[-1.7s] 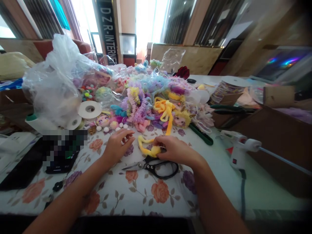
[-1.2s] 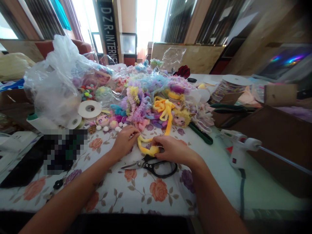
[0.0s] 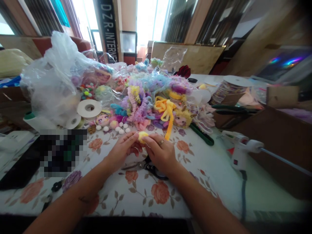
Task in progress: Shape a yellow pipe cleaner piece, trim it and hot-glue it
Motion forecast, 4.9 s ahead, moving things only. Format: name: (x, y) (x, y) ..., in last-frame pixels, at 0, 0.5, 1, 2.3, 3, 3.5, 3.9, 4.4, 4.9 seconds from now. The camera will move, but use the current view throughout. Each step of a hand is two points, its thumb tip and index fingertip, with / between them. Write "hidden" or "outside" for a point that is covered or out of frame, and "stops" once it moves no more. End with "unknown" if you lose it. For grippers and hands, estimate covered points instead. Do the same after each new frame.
left hand: (139, 133)/(142, 138) (140, 137)/(141, 129) (141, 140)/(140, 134) (135, 133)/(141, 129) (141, 140)/(140, 130) (143, 143)/(143, 135) stops
right hand: (148, 141)/(142, 139) (152, 141)/(145, 136) (140, 140)/(140, 136) (143, 141)/(145, 137) (141, 141)/(141, 135) (144, 140)/(141, 138) (144, 140)/(144, 142) (143, 142)/(142, 141) (144, 139)/(146, 144)

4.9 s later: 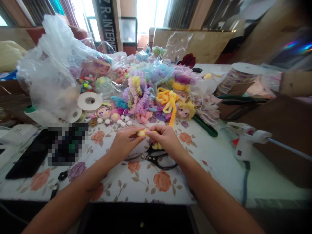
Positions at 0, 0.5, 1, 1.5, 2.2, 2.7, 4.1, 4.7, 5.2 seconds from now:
left hand: (146, 136)/(146, 129) (146, 135)/(142, 128) (145, 136)/(143, 131) (145, 136)/(143, 132) (141, 132)/(141, 128) (141, 134)/(142, 130) (145, 134)/(146, 129) (144, 133)/(145, 128) (143, 132)/(145, 128)
right hand: (146, 131)/(148, 136) (146, 132)/(145, 133) (146, 133)/(145, 135) (144, 133)/(146, 139) (148, 129)/(151, 134) (146, 133)/(146, 131) (148, 133)/(149, 133) (149, 133)/(145, 133) (145, 133)/(142, 131)

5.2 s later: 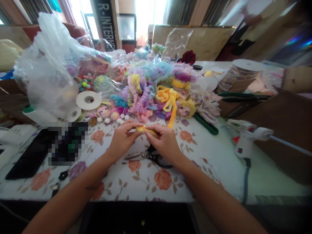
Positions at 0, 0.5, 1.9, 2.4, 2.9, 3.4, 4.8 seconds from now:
yellow pipe cleaner piece: (143, 129) (143, 128) (138, 123) stops
black-handled scissors: (152, 156) (152, 156) hidden (164, 142) stops
left hand: (143, 130)/(145, 126) (144, 131)/(143, 126) (133, 123)/(133, 118) (134, 125)/(136, 119) (135, 127)/(138, 120) stops

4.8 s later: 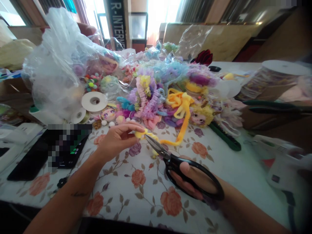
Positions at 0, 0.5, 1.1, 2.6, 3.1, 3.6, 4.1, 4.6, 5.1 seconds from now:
yellow pipe cleaner piece: (143, 135) (143, 135) (145, 134) (144, 137) (145, 137) (145, 138) (145, 139) (146, 141) (144, 131)
black-handled scissors: (175, 163) (175, 161) (182, 151) (173, 150) (173, 152) (173, 151) (173, 152) (173, 152) (192, 138)
left hand: (140, 138)/(145, 131) (140, 138)/(145, 131) (140, 134)/(142, 126) (144, 137)/(146, 130) (145, 138)/(147, 130) (144, 139)/(147, 131) (145, 140)/(148, 132) (146, 142)/(149, 133) (139, 130)/(140, 124)
right hand: (178, 162)/(184, 183) (179, 158)/(181, 182) (170, 158)/(189, 157) (167, 154)/(180, 154) (167, 154)/(181, 157) (167, 155)/(180, 156) (168, 155)/(182, 159) (167, 156)/(182, 159) (187, 139)/(190, 148)

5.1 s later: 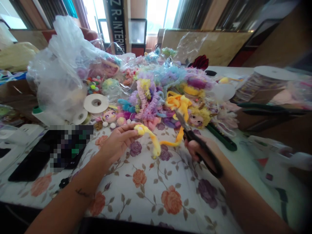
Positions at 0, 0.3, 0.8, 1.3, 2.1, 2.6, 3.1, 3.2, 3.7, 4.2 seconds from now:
yellow pipe cleaner piece: (145, 132) (145, 131) (143, 130) (157, 149) (154, 146) stops
black-handled scissors: (191, 138) (188, 146) (156, 165) (160, 173) stops
left hand: (140, 130)/(142, 125) (138, 129)/(139, 124) (139, 129)/(137, 123) (155, 153)/(157, 143) (155, 150)/(156, 140) (156, 151)/(156, 142) (156, 153)/(158, 144) stops
right hand: (186, 139)/(189, 148) (204, 130)/(183, 158) (164, 171)/(159, 162) (166, 145)/(160, 130) (161, 149)/(158, 148) (161, 147)/(159, 149) stops

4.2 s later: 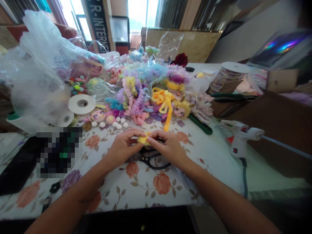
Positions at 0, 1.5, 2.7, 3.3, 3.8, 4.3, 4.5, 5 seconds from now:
yellow pipe cleaner piece: (143, 139) (144, 141) (144, 140) (142, 136) (144, 136) (142, 132) (142, 132) (140, 130)
white hot glue gun: (241, 135) (241, 135) (241, 135) (241, 135) (241, 135) (241, 135) (241, 135) (233, 142)
left hand: (144, 143)/(147, 137) (143, 143)/(145, 135) (145, 142)/(145, 136) (140, 137)/(145, 133) (142, 139)/(141, 132) (133, 134)/(132, 126) (135, 135)/(134, 127) (134, 133)/(133, 124)
right hand: (148, 138)/(148, 141) (151, 135)/(150, 135) (149, 138)/(149, 142) (146, 142)/(139, 139) (156, 130)/(154, 130) unknown

